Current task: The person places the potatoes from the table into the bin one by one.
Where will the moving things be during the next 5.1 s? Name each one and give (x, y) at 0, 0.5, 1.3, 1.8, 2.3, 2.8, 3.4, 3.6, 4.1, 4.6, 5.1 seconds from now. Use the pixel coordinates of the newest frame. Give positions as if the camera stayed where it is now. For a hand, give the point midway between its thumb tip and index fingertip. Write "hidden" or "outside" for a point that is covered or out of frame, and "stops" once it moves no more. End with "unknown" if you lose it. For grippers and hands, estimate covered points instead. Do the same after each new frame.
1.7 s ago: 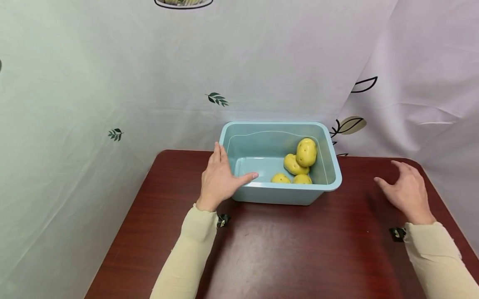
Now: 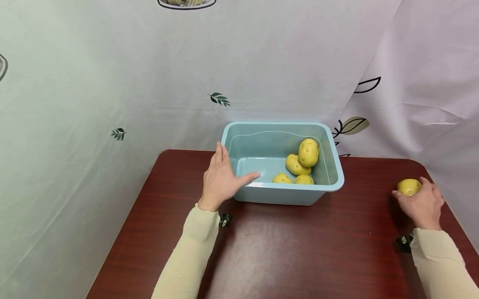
yellow potato: (410, 189) (409, 190) (409, 190) (408, 189) (408, 186) (408, 185) (405, 181) (404, 180) (401, 176) (398, 171) (395, 168)
right hand: (414, 186) (413, 188) (416, 190) (415, 189) (414, 185) (414, 184) (409, 179) (409, 178) (405, 173) (403, 167) (399, 163)

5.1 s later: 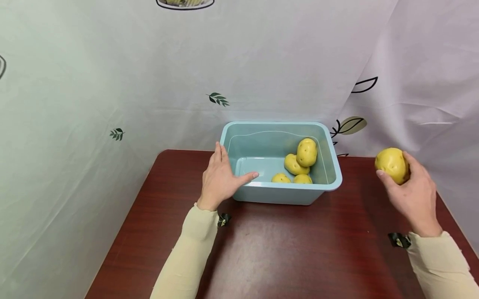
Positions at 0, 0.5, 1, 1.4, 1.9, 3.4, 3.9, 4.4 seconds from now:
yellow potato: (391, 166) (385, 163) (378, 161) (371, 160) (361, 158) (331, 156) (322, 157) (315, 159)
right hand: (396, 162) (389, 160) (380, 158) (373, 157) (363, 157) (328, 154) (319, 155) (313, 158)

